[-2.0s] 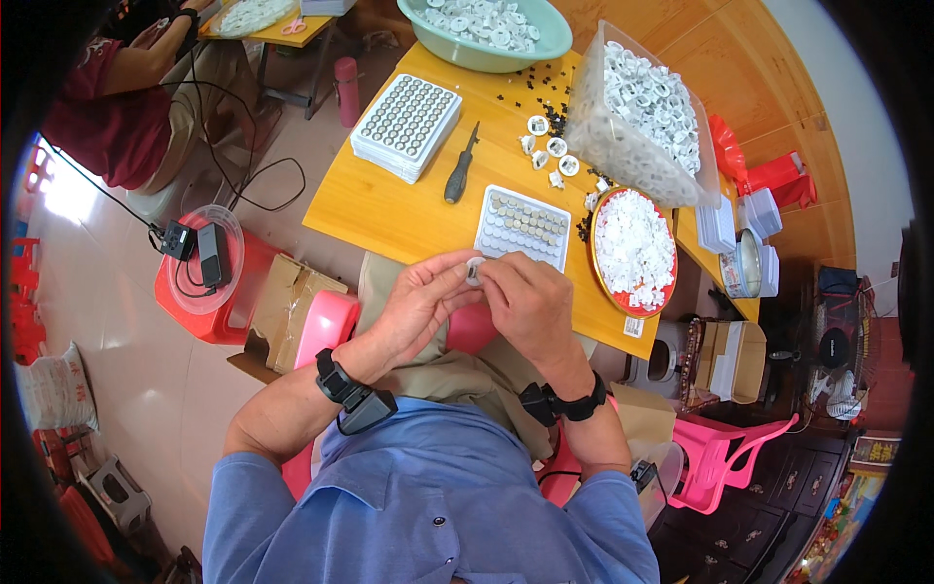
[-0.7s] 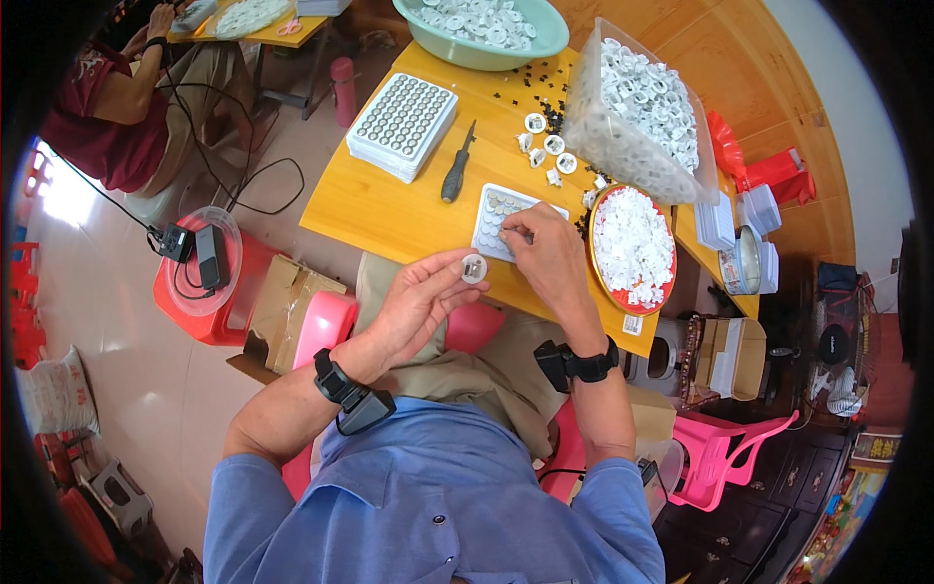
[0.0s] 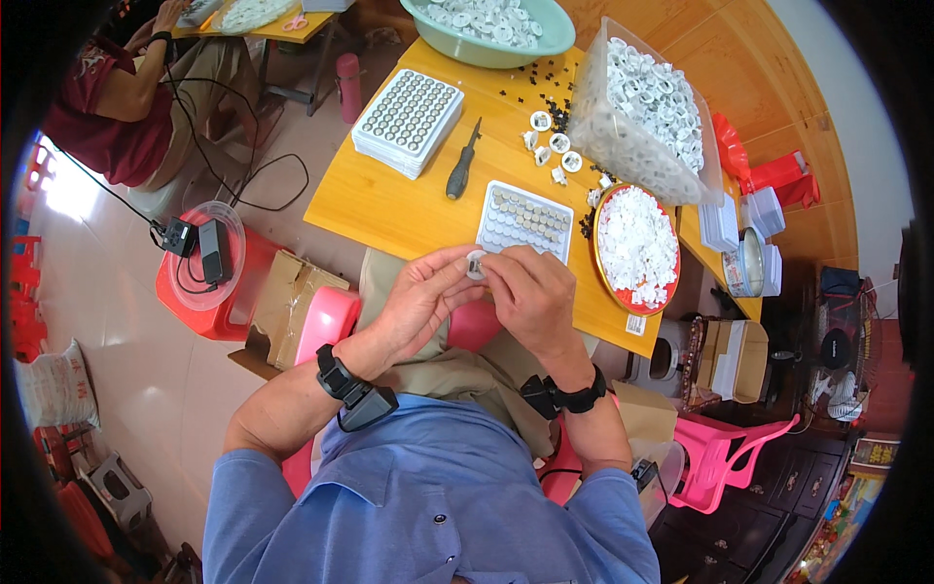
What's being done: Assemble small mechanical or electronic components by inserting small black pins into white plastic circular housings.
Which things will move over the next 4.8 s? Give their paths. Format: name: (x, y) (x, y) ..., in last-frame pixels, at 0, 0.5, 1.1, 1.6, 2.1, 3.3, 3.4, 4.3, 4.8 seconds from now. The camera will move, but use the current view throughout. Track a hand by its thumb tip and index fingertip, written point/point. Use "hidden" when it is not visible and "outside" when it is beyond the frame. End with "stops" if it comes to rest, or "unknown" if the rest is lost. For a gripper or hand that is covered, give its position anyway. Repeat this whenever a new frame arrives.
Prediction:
white round plastic housing: (476, 264) (476, 267) (475, 273) (473, 275) (481, 275) (476, 286) (479, 281) (458, 284) (475, 275)
left hand: (459, 258)/(481, 250) (465, 262)/(483, 253) (465, 268)/(480, 260) (463, 270)/(477, 260) (470, 271)/(483, 262) (476, 291)/(485, 280) (476, 289)/(485, 279) (459, 285)/(467, 274) (461, 267)/(483, 261)
right hand: (492, 268)/(495, 266) (491, 269)/(491, 264) (489, 273)/(492, 268) (487, 274)/(491, 269) (500, 262)/(500, 261) (533, 253)/(534, 250) (535, 252)/(535, 249) (603, 247)/(606, 242) (624, 229)/(620, 223)

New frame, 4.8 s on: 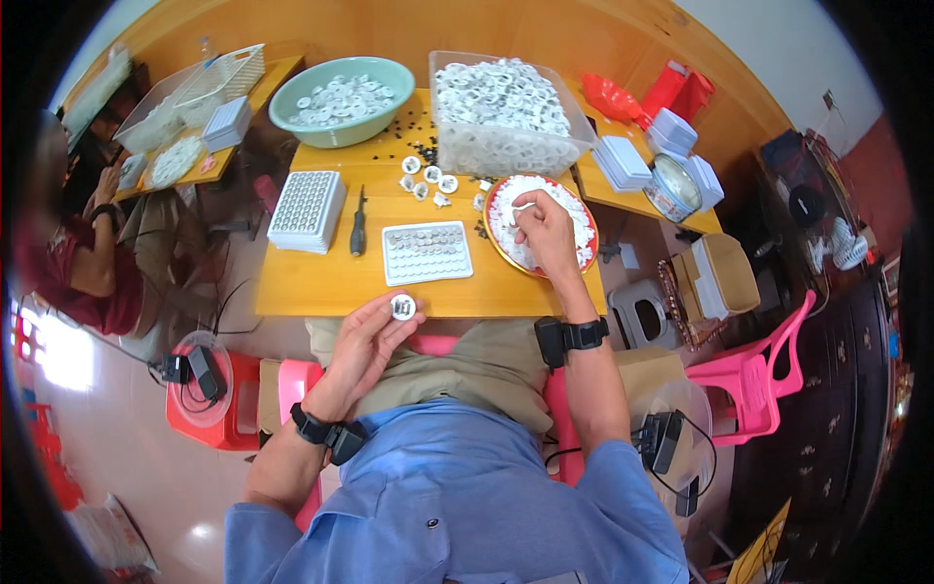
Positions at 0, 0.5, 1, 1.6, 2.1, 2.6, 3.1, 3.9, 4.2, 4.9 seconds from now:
small white plastic cover: (522, 207) (425, 264) (411, 287) (407, 293) (408, 301) (408, 301) (410, 304) (399, 291) (397, 290) hidden
left hand: (386, 303)/(405, 293) (384, 288)/(405, 275) (389, 292)/(409, 279) (392, 292)/(410, 281) (405, 299)/(416, 287) (395, 294)/(415, 285) (406, 301)/(409, 294) (382, 287)/(396, 279) (383, 288)/(393, 279) (390, 292)/(397, 280)
right hand: (520, 213)/(516, 210) (432, 272)/(428, 260) (420, 287)/(417, 282) (419, 292)/(417, 287) (421, 298)/(416, 289) (420, 296)/(414, 290) (421, 298)/(418, 294) (415, 286)/(408, 277) (404, 295)/(398, 278) (407, 300)/(399, 285)

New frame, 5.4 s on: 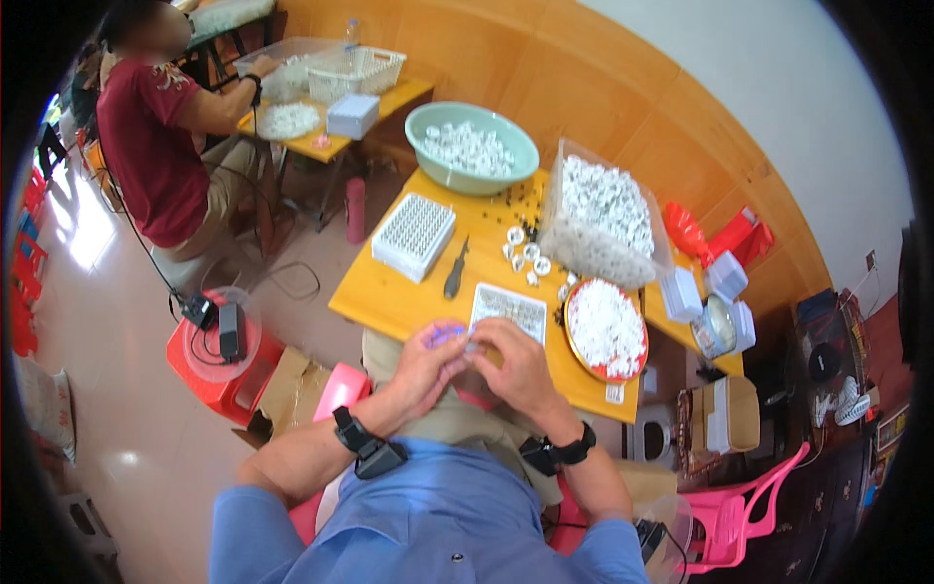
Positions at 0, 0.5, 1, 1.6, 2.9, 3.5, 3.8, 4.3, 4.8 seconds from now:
white round plastic housing: (531, 277) (531, 277) (531, 277) (535, 274) (489, 354) (479, 343) stops
left hand: (462, 336)/(463, 325) (456, 327)/(460, 319) (455, 331)/(466, 331) (461, 334)/(470, 338) (474, 351)/(484, 340) (465, 342)/(478, 332) stops
right hand: (475, 354)/(480, 335) (476, 337)/(477, 325) (547, 190)/(545, 182) (542, 276)/(545, 273) (501, 346)/(498, 341) (519, 326)/(511, 317) (511, 325)/(508, 321) (496, 348)/(495, 340) (492, 347)/(493, 344)

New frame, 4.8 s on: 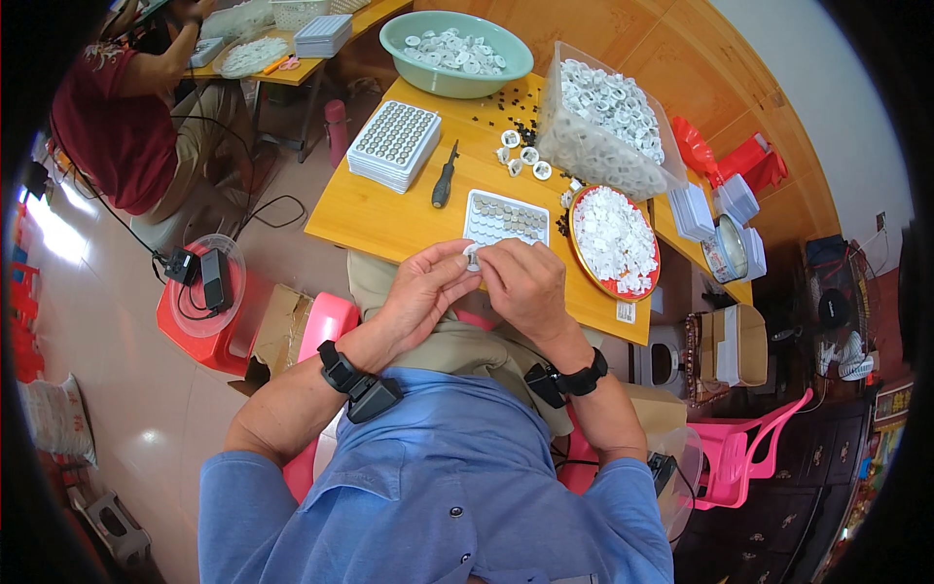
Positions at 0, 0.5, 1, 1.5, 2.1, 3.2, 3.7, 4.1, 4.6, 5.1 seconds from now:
white round plastic housing: (473, 257) (473, 259) (473, 256) (473, 258) (472, 256) (471, 267) (476, 270) (468, 276) (469, 267) (470, 262)
small white plastic cover: hidden hidden hidden hidden hidden hidden hidden hidden (606, 242) (601, 218)
left hand: (460, 257)/(472, 245) (463, 260)/(474, 248) (458, 253)/(471, 245) (458, 255)/(472, 246) (458, 255)/(472, 245) (459, 266)/(470, 255) (476, 272)/(478, 259) (470, 276)/(473, 266) (458, 258)/(469, 254) (450, 255)/(470, 249)
right hand: (488, 261)/(489, 258) (487, 264)/(488, 261) (525, 232)/(519, 222) (512, 236)/(509, 230) (487, 260)/(490, 255) (482, 262)/(486, 260) (499, 248)/(497, 251) (611, 229)/(610, 225) (609, 247)/(609, 242) (605, 223)/(603, 215)

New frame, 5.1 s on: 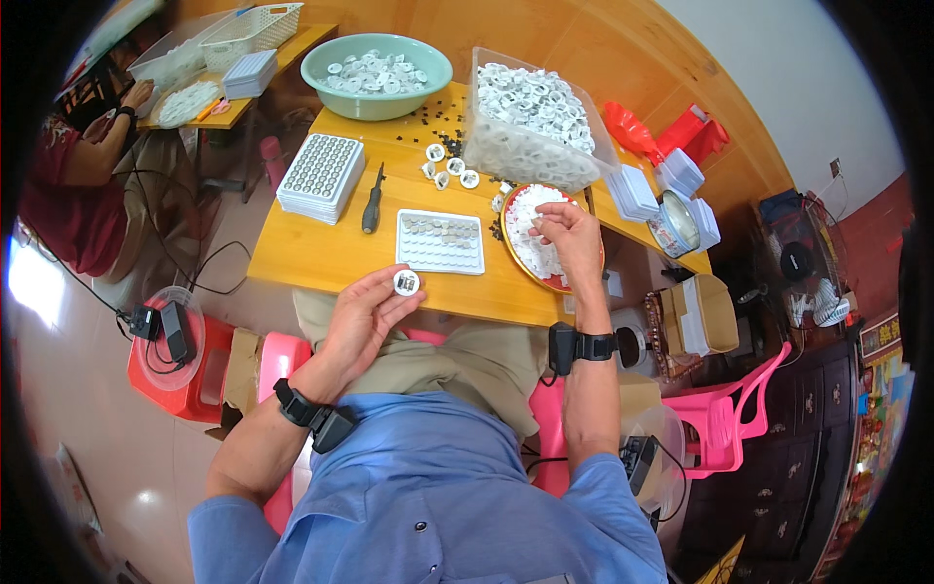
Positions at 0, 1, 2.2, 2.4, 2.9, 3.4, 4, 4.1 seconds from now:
small white plastic cover: (536, 216) (411, 275) (406, 291) (411, 283) (415, 282) hidden hidden hidden
right hand: (540, 221)/(538, 213) (420, 276)/(421, 271) (416, 286)/(416, 282) (422, 281)/(420, 275) (422, 288)/(419, 272) (422, 290)/(420, 277) (414, 294)/(417, 273) (415, 295)/(417, 274)

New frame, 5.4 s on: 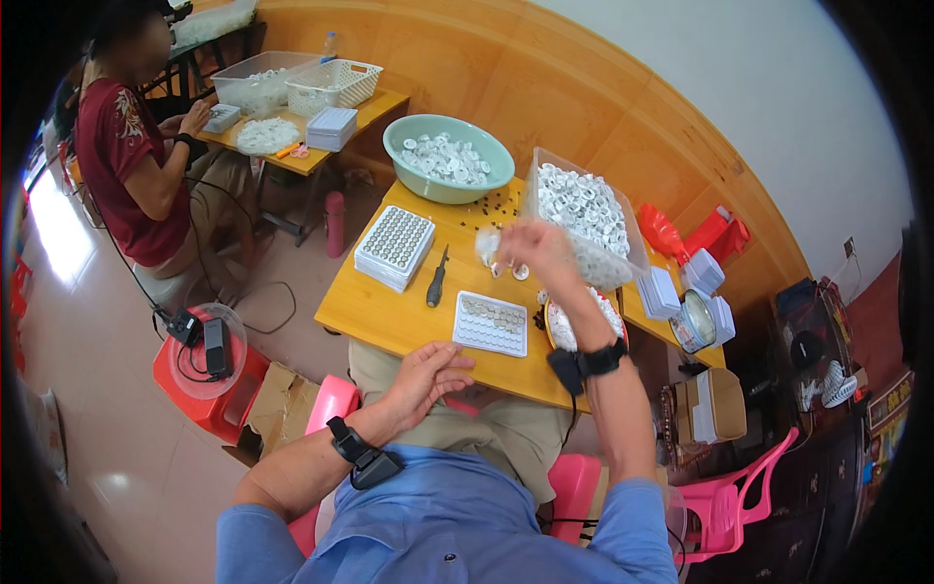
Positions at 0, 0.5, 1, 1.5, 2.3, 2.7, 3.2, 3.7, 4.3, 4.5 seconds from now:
white round plastic housing: hidden hidden (496, 265) (497, 286) (466, 357) (466, 357) (464, 356) (461, 351) stops
right hand: (502, 256)/(499, 245) (480, 248)/(483, 228) (506, 268)/(504, 264) (507, 281)/(508, 282) (523, 320)/(517, 314) (504, 328)/(500, 325) (498, 334)/(499, 330) (474, 351)/(475, 352) stops

